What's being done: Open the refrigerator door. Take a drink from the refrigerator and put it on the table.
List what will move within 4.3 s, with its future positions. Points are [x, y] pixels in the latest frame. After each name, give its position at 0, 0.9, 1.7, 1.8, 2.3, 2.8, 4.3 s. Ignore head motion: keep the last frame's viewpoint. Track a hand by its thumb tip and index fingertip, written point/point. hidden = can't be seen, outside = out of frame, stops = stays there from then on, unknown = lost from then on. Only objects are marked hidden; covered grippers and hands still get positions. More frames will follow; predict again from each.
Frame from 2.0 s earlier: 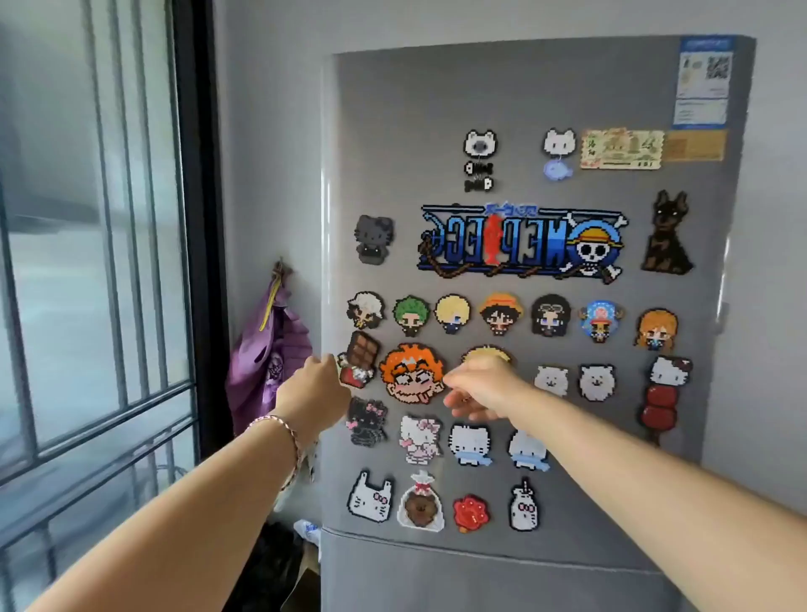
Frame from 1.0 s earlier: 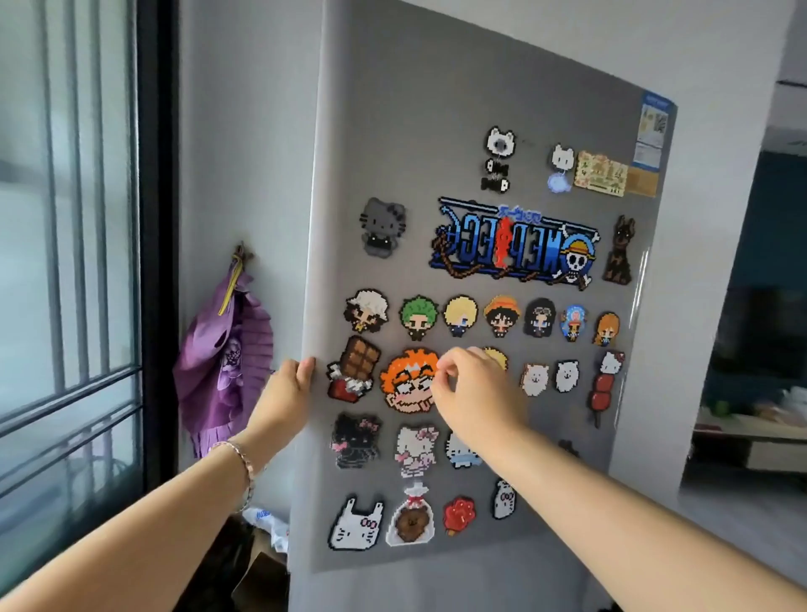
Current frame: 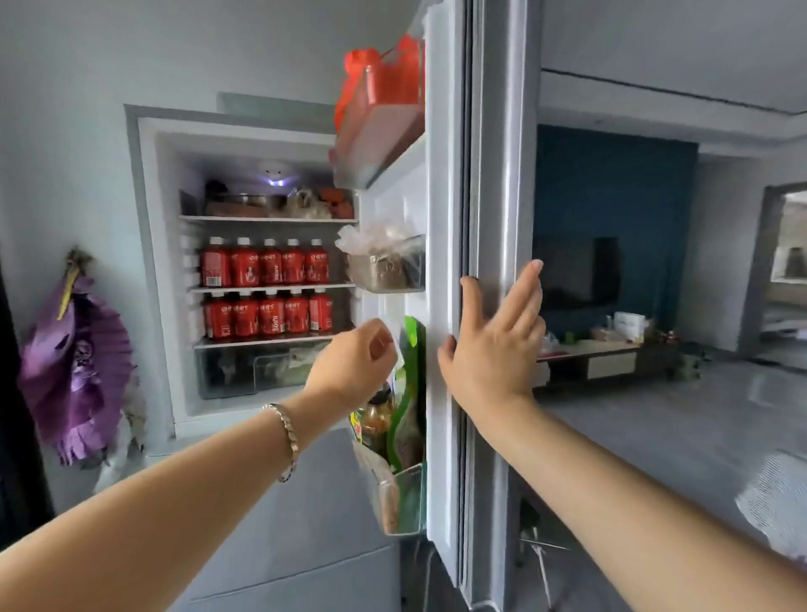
grey refrigerator door with magnets: [441, 303] [513, 279] [513, 279] [513, 279] hidden hidden hidden
red juice bottle: [216, 265] [216, 265] [216, 265] [216, 265] [223, 267] [226, 272] outside
red juice bottle: [245, 265] [245, 265] [245, 265] [245, 265] [252, 267] [260, 268] outside
red juice bottle: [317, 262] [317, 262] [317, 262] [317, 262] [323, 256] [323, 265] [86, 520]
left hand: [390, 342]/[391, 349] [350, 349]/[349, 357] [249, 271]/[251, 264] [251, 261]/[247, 251] [262, 240]/[251, 228] [270, 241]/[262, 238] outside
right hand: [450, 360]/[473, 298] [397, 341]/[391, 347] [292, 286]/[291, 290] [292, 280]/[292, 283] [294, 247]/[303, 231] [309, 242]/[317, 235] outside

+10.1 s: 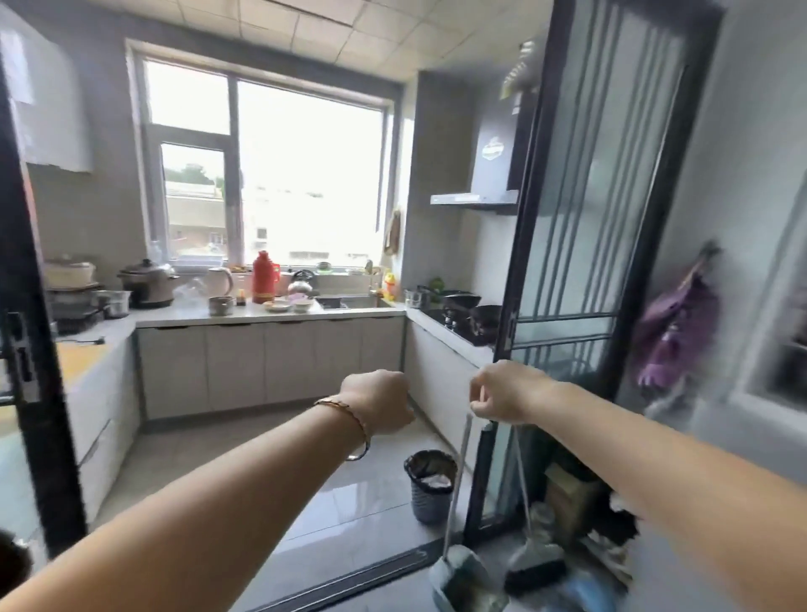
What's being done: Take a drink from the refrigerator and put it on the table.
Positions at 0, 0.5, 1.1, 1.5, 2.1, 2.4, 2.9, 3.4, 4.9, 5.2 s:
left hand: [404, 400]/[396, 400] [657, 331]/[644, 332] outside outside outside outside outside outside outside outside
right hand: [466, 402]/[467, 405] [723, 345]/[721, 351] outside outside outside outside outside outside outside outside

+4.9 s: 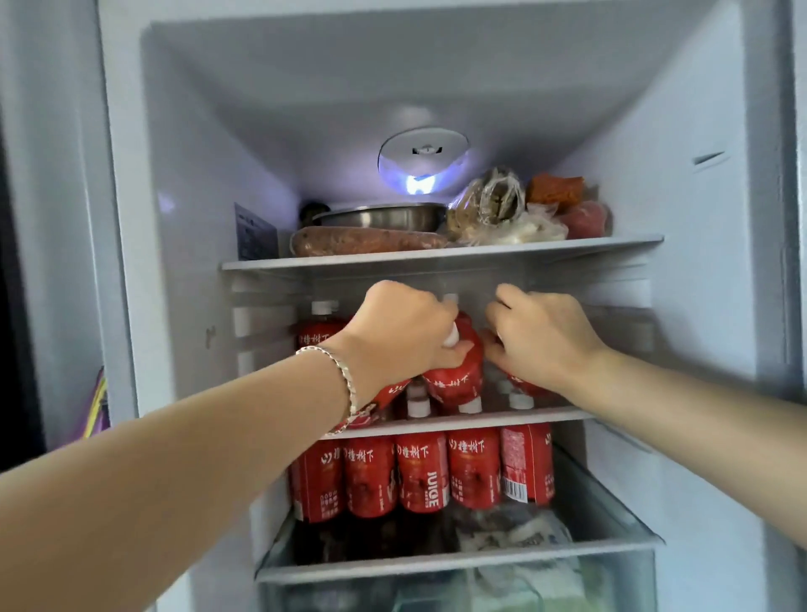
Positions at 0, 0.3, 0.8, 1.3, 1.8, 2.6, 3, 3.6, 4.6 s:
red juice bottle: [368, 404] [294, 551] hidden hidden hidden hidden hidden hidden hidden
red juice bottle: [454, 368] [428, 462] hidden hidden hidden hidden hidden hidden hidden
red juice bottle: [527, 372] [481, 416] hidden hidden hidden hidden hidden hidden hidden
left hand: [479, 331]/[448, 298] [436, 376]/[373, 371] unknown
right hand: [502, 363]/[513, 343] [441, 371]/[456, 363] unknown

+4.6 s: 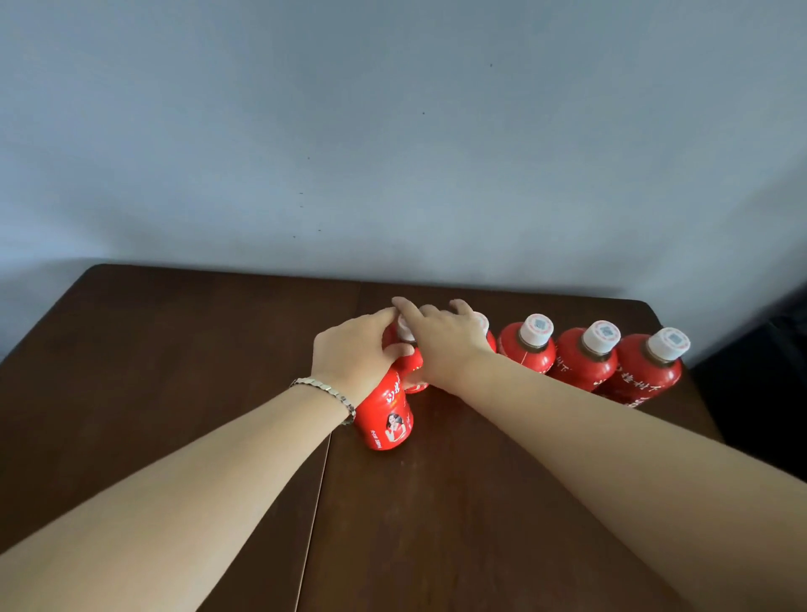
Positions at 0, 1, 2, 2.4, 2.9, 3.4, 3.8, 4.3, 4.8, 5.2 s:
red juice bottle: [382, 408] [405, 413] [381, 394] [381, 394] hidden hidden hidden hidden hidden hidden
left hand: [413, 332]/[404, 302] [437, 403]/[374, 352] [477, 574]/[446, 569] unknown
right hand: [403, 374]/[394, 292] [475, 430]/[463, 378] [589, 577]/[566, 530] unknown

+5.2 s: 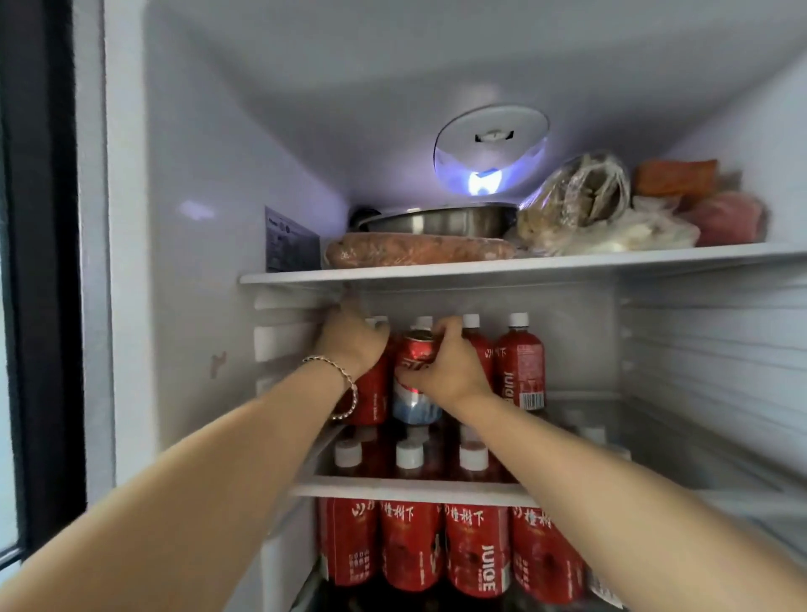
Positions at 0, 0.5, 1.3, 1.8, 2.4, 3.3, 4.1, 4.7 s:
red juice bottle: [368, 381] [405, 396] [408, 416] [411, 413] [402, 427] hidden hidden hidden
red and blue soda can: [417, 379] [476, 369] [485, 363] [492, 377] [484, 371] hidden hidden hidden
red juice bottle: [520, 366] [520, 366] [530, 370] [536, 373] [572, 380] hidden hidden hidden
left hand: [384, 323]/[365, 298] [421, 352]/[430, 316] [498, 393]/[476, 314] [500, 401]/[490, 318] [488, 394]/[496, 301] unknown
right hand: [396, 374]/[430, 333] [455, 396]/[489, 300] [488, 407]/[496, 302] [501, 335]/[508, 316] [529, 370]/[555, 345] unknown

